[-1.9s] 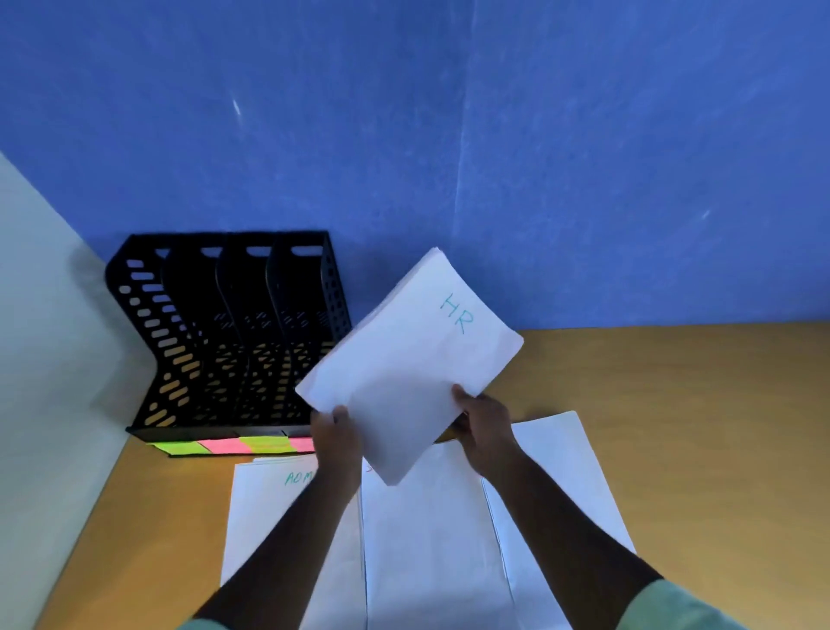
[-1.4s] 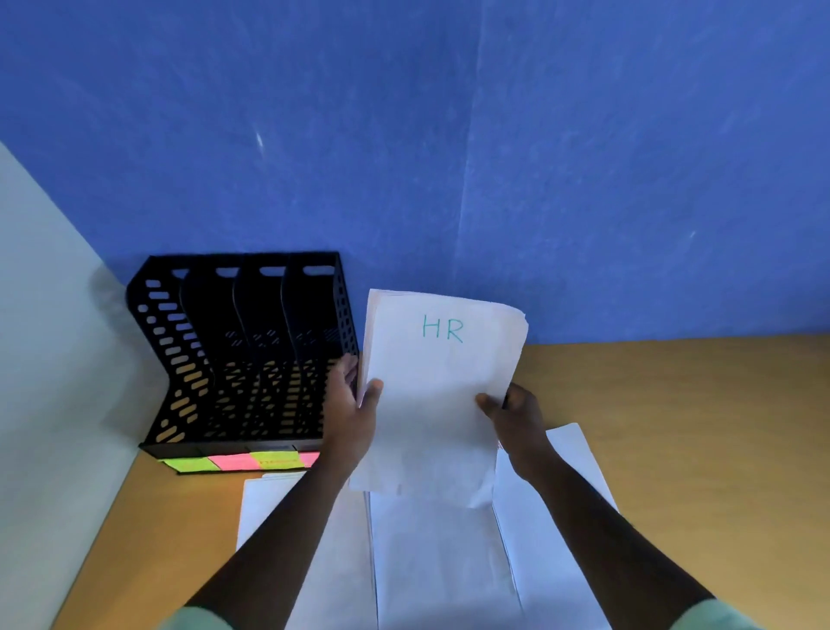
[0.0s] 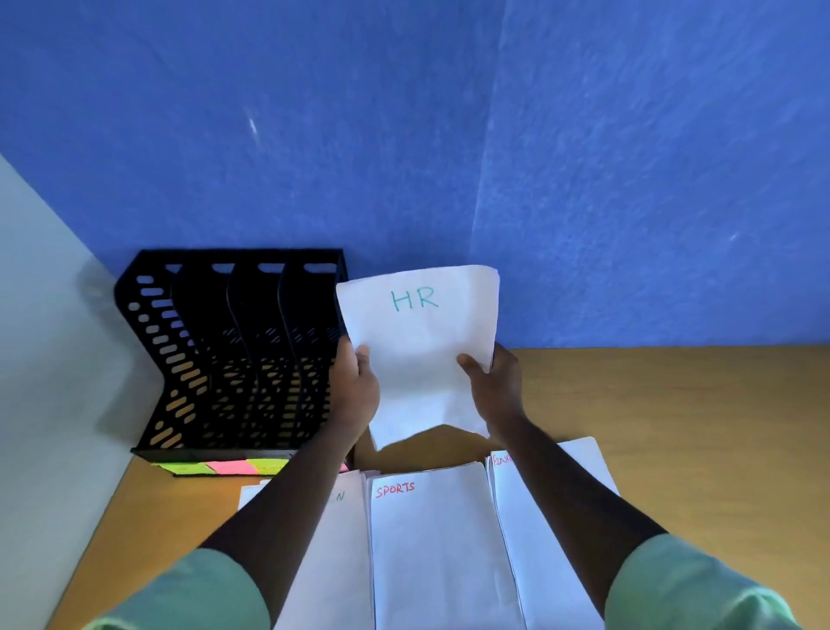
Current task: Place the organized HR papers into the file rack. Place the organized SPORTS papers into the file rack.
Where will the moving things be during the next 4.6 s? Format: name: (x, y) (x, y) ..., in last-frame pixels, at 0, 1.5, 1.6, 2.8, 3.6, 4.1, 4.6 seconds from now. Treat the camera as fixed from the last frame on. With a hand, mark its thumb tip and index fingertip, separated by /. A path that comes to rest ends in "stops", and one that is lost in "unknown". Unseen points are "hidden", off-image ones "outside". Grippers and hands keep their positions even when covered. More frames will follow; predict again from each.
white paper stack labeled HR: (421, 351) (118, 378) (121, 366) (185, 355) (175, 391) (189, 393) (189, 393)
left hand: (359, 349)/(363, 349) (37, 466)/(21, 408) (43, 453)/(23, 398) (160, 411)/(155, 389) (145, 444)/(115, 410) (200, 531)/(162, 510) (245, 584)/(234, 573)
right hand: (459, 359)/(462, 350) (70, 341)/(52, 327) (86, 342)/(61, 325) (147, 341)/(176, 327) (159, 379)/(185, 385) (331, 489)/(316, 490) (367, 588)/(370, 553)

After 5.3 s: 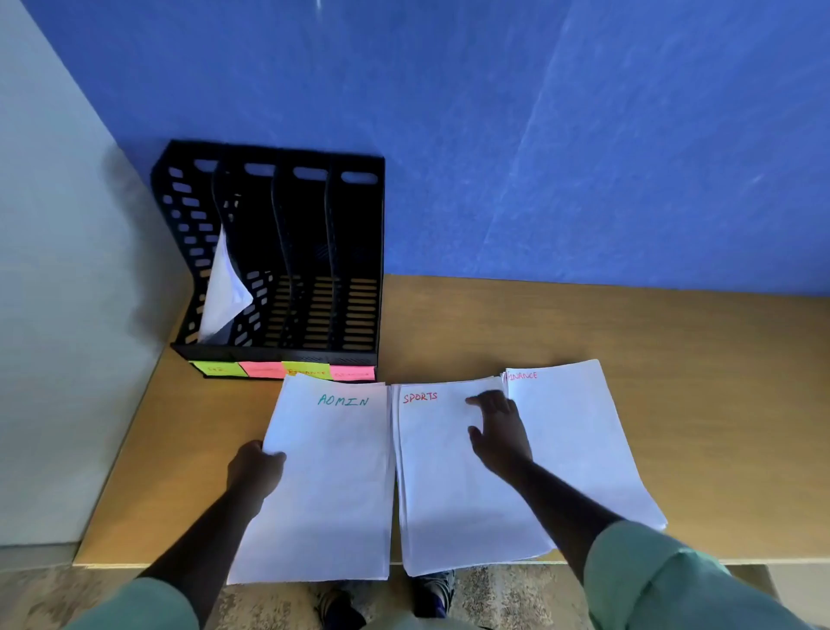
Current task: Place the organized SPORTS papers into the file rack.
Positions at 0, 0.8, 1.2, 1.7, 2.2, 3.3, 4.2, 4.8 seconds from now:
white paper stack labeled SPORTS: (464, 474) (461, 473) (471, 476) (474, 401) (469, 364) (493, 412) (480, 379) (470, 398)
left hand: (279, 457)/(274, 460) (436, 502)/(434, 478) (422, 473)/(417, 438) (408, 384)/(417, 390) (431, 388)/(433, 366) (400, 382)/(362, 363) (403, 414)/(406, 407) (392, 421)/(384, 401)
right hand: (474, 429)/(472, 400) (483, 430)/(489, 389) (499, 420)/(501, 410) (517, 367)/(522, 349) (498, 405)/(500, 379) (542, 384)/(542, 379) (518, 421)/(522, 408) (502, 409)/(504, 404)

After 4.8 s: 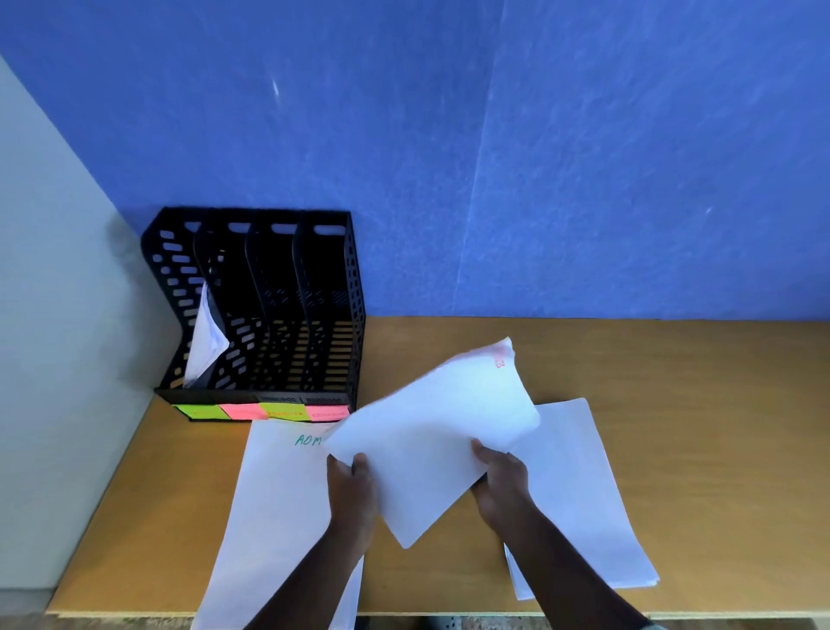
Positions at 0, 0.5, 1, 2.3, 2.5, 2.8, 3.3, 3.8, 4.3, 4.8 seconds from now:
white paper stack labeled SPORTS: (432, 435) (446, 441) (442, 401) (434, 433) (406, 419) (327, 405) (251, 332) (236, 289) (243, 282) (249, 315)
left hand: (358, 460)/(352, 440) (387, 421)/(374, 396) (405, 438)/(405, 422) (369, 436)/(363, 405) (342, 441)/(343, 418) (266, 443)/(274, 415) (212, 433)/(192, 372) (215, 382)/(196, 331) (215, 368)/(199, 315) (211, 361)/(203, 320)
right hand: (469, 446)/(474, 441) (490, 426)/(485, 416) (465, 436)/(465, 416) (472, 422)/(481, 409) (441, 409)/(439, 403) (354, 378)/(353, 365) (188, 254)/(191, 295) (234, 263)/(224, 259) (245, 257)/(231, 251) (243, 297)/(238, 292)

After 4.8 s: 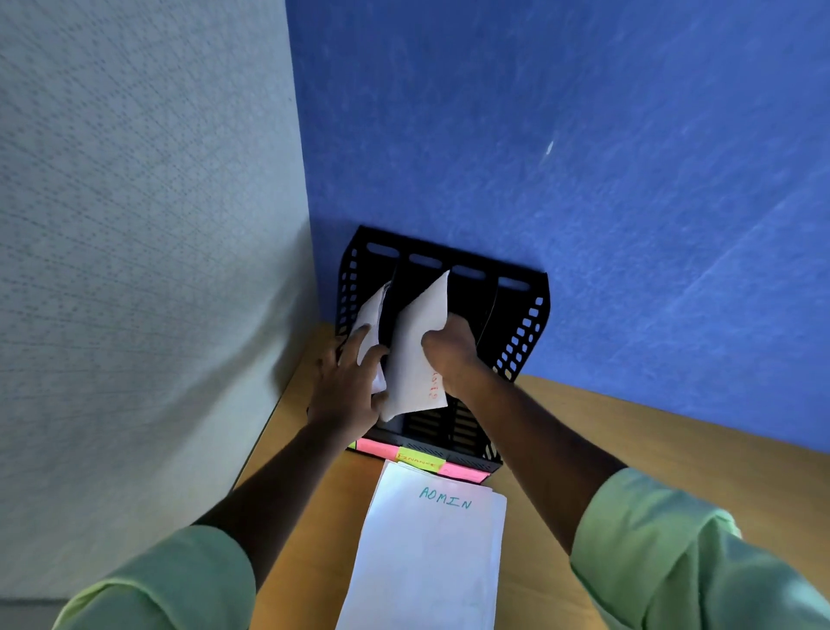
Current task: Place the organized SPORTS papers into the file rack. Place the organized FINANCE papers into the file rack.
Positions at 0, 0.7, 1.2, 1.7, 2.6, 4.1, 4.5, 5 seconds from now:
white paper stack labeled SPORTS: (415, 353) (407, 362) (406, 375) stops
left hand: (379, 398)/(382, 354) (373, 439)/(351, 378) (365, 546)/(340, 514) (380, 567)/(352, 546) (668, 627)/(644, 609) (610, 542)/(639, 507) (594, 534)/(560, 492) (576, 548)/(583, 529)
right hand: (431, 342)/(421, 332) (428, 357)/(442, 361) (515, 507)/(508, 499) (518, 580)/(530, 556) (736, 624)/(777, 627) (752, 559)/(798, 521) (722, 575)/(724, 571) (729, 590)/(739, 567)

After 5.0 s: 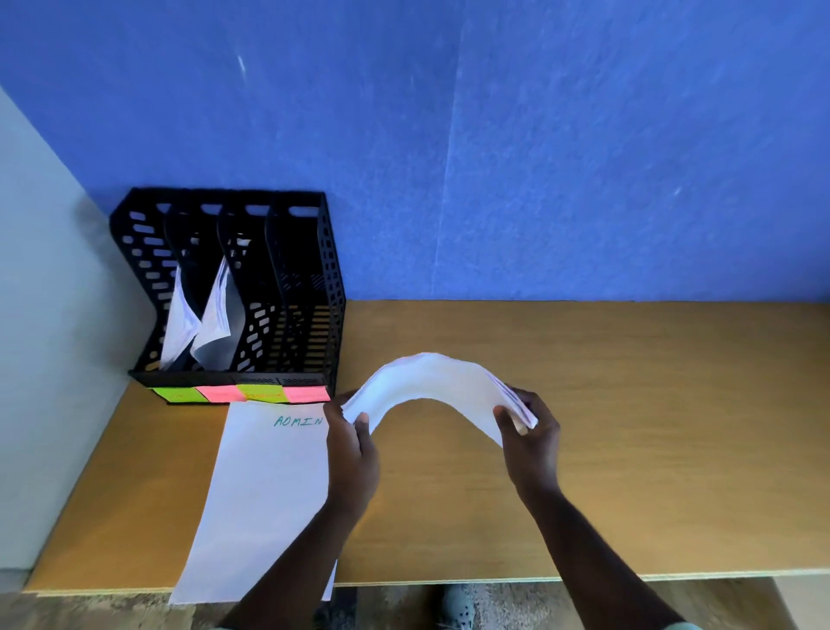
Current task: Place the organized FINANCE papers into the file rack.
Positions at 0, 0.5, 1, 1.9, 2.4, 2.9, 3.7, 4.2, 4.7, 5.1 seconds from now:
white paper stack labeled FINANCE: (434, 381) (443, 403) (432, 402) (470, 365) (437, 394) (354, 380) (244, 292) (244, 256) (258, 306) (251, 319)
left hand: (360, 416)/(356, 397) (358, 422)/(359, 412) (362, 436)/(366, 431) (407, 406)/(411, 386) (380, 409)/(384, 395) (292, 405)/(299, 381) (232, 393)/(208, 332) (219, 358)/(215, 330) (213, 382)/(211, 362) (197, 432)/(189, 411)
right hand: (499, 415)/(500, 394) (500, 426)/(499, 416) (467, 424)/(474, 428) (475, 398)/(485, 378) (477, 409)/(475, 395) (370, 345)/(395, 342) (247, 274)/(232, 271) (246, 236)/(236, 231) (264, 290)/(258, 286) (236, 275)/(249, 293)

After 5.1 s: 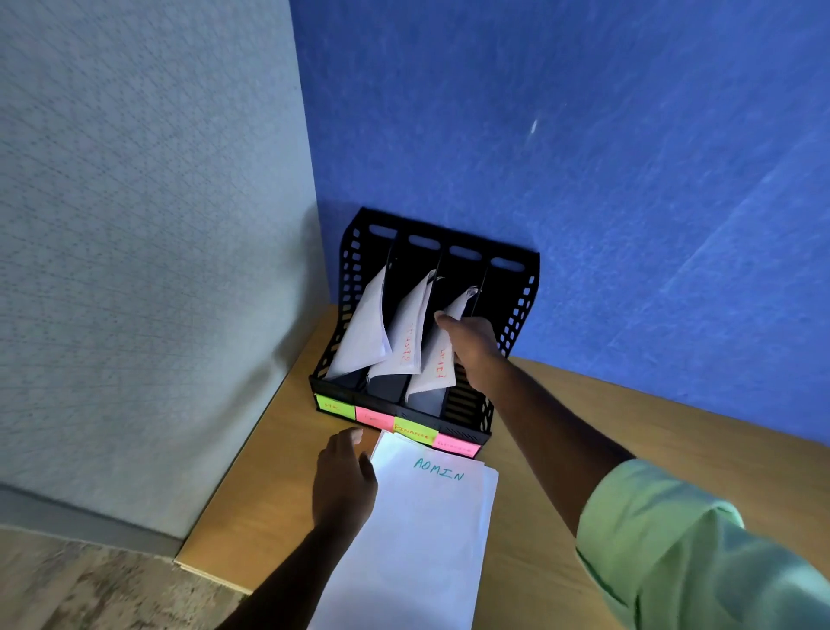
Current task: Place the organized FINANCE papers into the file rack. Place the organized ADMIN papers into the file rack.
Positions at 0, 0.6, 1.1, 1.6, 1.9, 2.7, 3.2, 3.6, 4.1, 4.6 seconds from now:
white paper stack labeled ADMIN: (418, 535) (414, 547) (464, 584) (550, 563) (636, 504) (584, 558) (570, 540) (589, 520) (578, 538) (562, 510)
left hand: (365, 460)/(359, 435) (365, 508)/(349, 491) (396, 560)/(399, 528) (483, 516)/(484, 504) (544, 498)/(537, 481) (495, 495)/(510, 473) (471, 503)/(431, 470) (478, 520)/(478, 513) (475, 527)/(474, 518) (473, 523)/(471, 506)
right hand: (444, 317)/(450, 337) (484, 520)/(496, 523) (509, 568)/(508, 550) (582, 541)/(578, 524) (648, 517)/(662, 493) (648, 510)/(695, 475) (634, 531)/(638, 515) (644, 547)/(640, 524) (629, 553)/(626, 538) (614, 545)/(612, 537)

